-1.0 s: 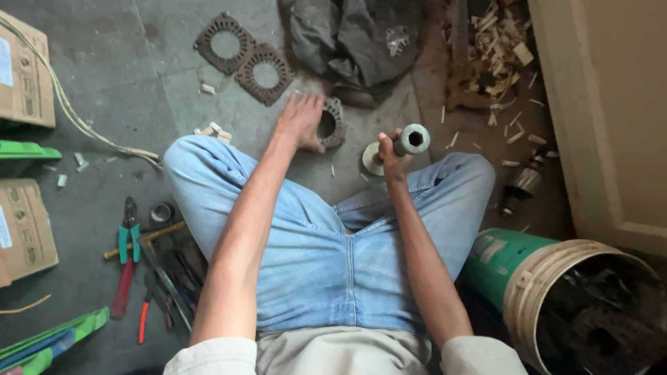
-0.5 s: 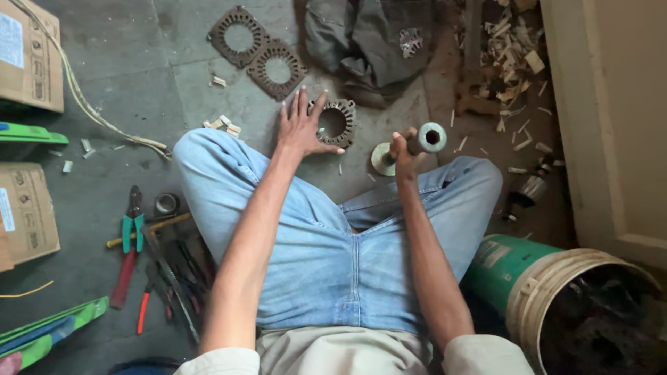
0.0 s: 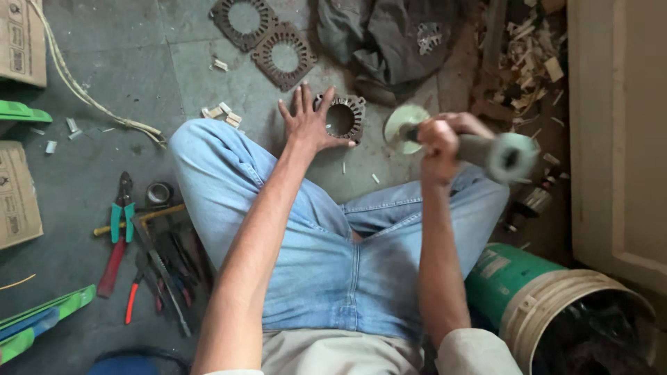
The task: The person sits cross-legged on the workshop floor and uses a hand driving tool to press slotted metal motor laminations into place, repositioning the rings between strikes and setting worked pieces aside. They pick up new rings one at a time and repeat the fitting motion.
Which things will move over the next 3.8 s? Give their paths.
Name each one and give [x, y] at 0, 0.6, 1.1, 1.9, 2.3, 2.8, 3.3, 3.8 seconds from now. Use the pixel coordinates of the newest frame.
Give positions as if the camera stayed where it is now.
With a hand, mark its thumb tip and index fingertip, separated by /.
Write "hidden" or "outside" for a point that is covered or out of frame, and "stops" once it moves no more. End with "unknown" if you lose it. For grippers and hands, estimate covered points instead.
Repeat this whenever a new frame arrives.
metal driving tool with round flanged end: [456, 144] [443, 126] [412, 151] [414, 152] [411, 154] [414, 153] stops
thin silvery slotted lamination ring: hidden hidden hidden [306, 86] [317, 87] [322, 91] [325, 113] [323, 118]
left hand: [353, 148]/[330, 84] [352, 153]/[328, 83] [350, 150]/[323, 79] [281, 82]/[313, 66] [315, 86]/[312, 66] [318, 88]/[323, 74] [315, 88]/[329, 98] [321, 95]/[317, 101]
right hand: [441, 119]/[443, 137] [433, 105]/[437, 120] [398, 135]/[405, 140] [401, 137]/[408, 145] [397, 140]/[404, 146] [401, 139]/[407, 150] stops

